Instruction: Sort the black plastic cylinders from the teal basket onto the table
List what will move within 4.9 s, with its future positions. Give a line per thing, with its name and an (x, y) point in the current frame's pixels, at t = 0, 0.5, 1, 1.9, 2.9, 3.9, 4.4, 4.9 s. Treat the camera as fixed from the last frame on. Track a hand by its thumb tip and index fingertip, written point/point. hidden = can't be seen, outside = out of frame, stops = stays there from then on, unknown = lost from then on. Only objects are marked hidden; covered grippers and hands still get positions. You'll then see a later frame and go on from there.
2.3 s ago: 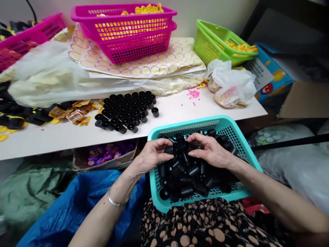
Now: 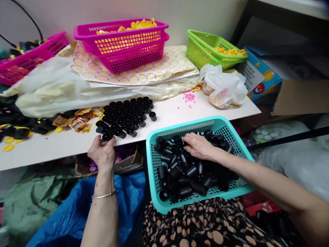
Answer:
black plastic cylinder: hidden hidden (195, 146) (194, 146) (215, 137) (217, 142) stops
left hand: (114, 138)/(104, 135) (159, 146)/(160, 145) (170, 148)/(173, 148) (171, 149)/(170, 141) (182, 151)/(183, 151) (195, 150)/(197, 147) (202, 151)/(205, 145) (203, 152)/(206, 144)
right hand: (187, 147)/(185, 146) (193, 143)/(192, 146) (198, 148)/(193, 143) (200, 146)/(194, 146) (220, 140)/(212, 132) (215, 147)/(212, 139) stops

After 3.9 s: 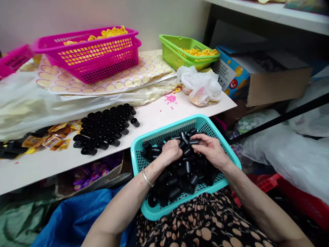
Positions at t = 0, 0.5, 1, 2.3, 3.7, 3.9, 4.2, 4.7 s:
black plastic cylinder: (194, 141) (194, 141) (194, 141) (180, 148) hidden (127, 134) stops
left hand: (179, 151)/(181, 148) (183, 152)/(186, 146) (183, 153)/(187, 144) (186, 155)/(191, 146) unknown
right hand: (193, 146)/(191, 139) (194, 146)/(190, 137) (194, 146)/(190, 137) (181, 162)/(181, 136) (180, 153)/(178, 154) (179, 155)/(177, 154) (175, 151)/(174, 145) (172, 157)/(168, 147)

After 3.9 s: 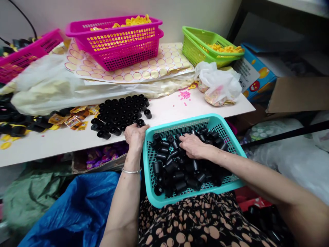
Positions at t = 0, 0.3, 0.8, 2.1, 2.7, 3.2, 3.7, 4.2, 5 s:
black plastic cylinder: hidden hidden (167, 146) (181, 155) (140, 142) (112, 133) (115, 132) stops
left hand: (147, 126)/(142, 128) (135, 129)/(133, 131) (180, 153)/(167, 140) (184, 158)/(182, 144) (119, 141)/(111, 138) (123, 132)/(113, 131) (174, 148)/(177, 147) (185, 150)/(187, 147) (184, 147)/(187, 139)
right hand: (187, 151)/(185, 150) (185, 146)/(184, 140) (184, 151)/(181, 141) (182, 164)/(176, 155) (183, 144)/(176, 141) (189, 140)/(188, 139) (192, 143)/(189, 139) (195, 145)/(192, 139) (191, 143)/(185, 138)

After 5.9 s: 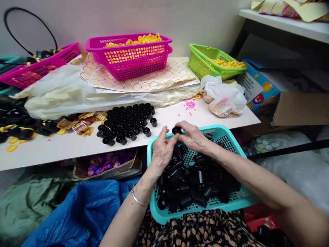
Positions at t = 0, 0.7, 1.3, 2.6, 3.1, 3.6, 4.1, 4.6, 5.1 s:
black plastic cylinder: (177, 130) (163, 118) stops
black plastic cylinder: hidden hidden (187, 142) (196, 144) (198, 152) (199, 152) (193, 156) (188, 159) (188, 151)
left hand: (177, 137)/(169, 128) (172, 153)/(180, 150) (177, 149)/(175, 142) (178, 162)/(180, 164) (180, 165)/(184, 166) (178, 166)/(182, 164) (185, 166)/(188, 157) (187, 165)/(187, 154) (191, 158)/(191, 147)
right hand: (179, 136)/(175, 130) (187, 148)/(188, 150) (189, 148)/(186, 141) (199, 150)/(193, 144) (201, 156)/(194, 148) (200, 157)/(194, 149) (196, 160)/(187, 156) (195, 161)/(186, 160) (191, 157)/(184, 152)

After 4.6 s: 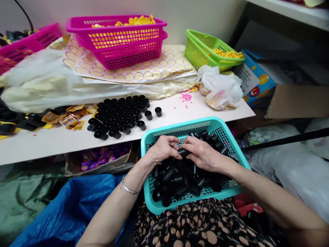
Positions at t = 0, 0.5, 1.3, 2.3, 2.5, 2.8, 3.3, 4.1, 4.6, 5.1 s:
black plastic cylinder: (158, 111) (158, 111) (158, 111) (158, 111) (158, 111) (158, 111) (158, 111) (158, 111) (148, 102) (149, 100)
black plastic cylinder: (183, 152) (183, 144) (165, 116) (164, 116) (164, 116) (164, 116) (164, 116) (164, 116) (151, 108) (154, 106)
black plastic cylinder: hidden hidden (155, 140) (167, 148) (167, 146) (169, 149) (174, 148) (166, 116) hidden hidden
left hand: (182, 158)/(182, 147) (186, 151)/(186, 140) (153, 140)/(156, 135) (166, 147)/(168, 142) (167, 145)/(170, 139) (170, 145)/(171, 145) (174, 144)/(174, 141) (142, 134)/(141, 133) (151, 125)/(149, 120) (151, 133)/(150, 130)
right hand: (190, 154)/(181, 153) (186, 150)/(179, 145) (167, 119)/(165, 115) (181, 153)/(177, 147) (181, 152)/(175, 143) (179, 153)/(174, 147) (172, 159)/(168, 145) (165, 121)/(164, 113) (148, 114)/(150, 107) (171, 140)/(171, 141)

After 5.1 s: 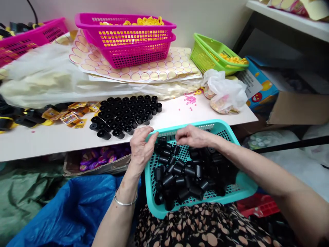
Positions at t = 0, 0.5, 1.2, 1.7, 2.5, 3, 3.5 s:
black plastic cylinder: hidden (184, 149) (188, 145) (191, 145) (182, 143) (144, 131) (144, 126)
left hand: (157, 134)/(156, 130) (171, 151)/(174, 152) (170, 154)/(172, 155) (189, 153)/(183, 149) (184, 146)/(181, 138) (150, 130)/(146, 124) (147, 131)/(147, 129)
right hand: (177, 141)/(176, 142) (190, 150)/(184, 150) (191, 153)/(186, 147) (196, 149)/(188, 144) (187, 147)/(182, 144) (181, 145)/(177, 143) (175, 151)/(174, 149)

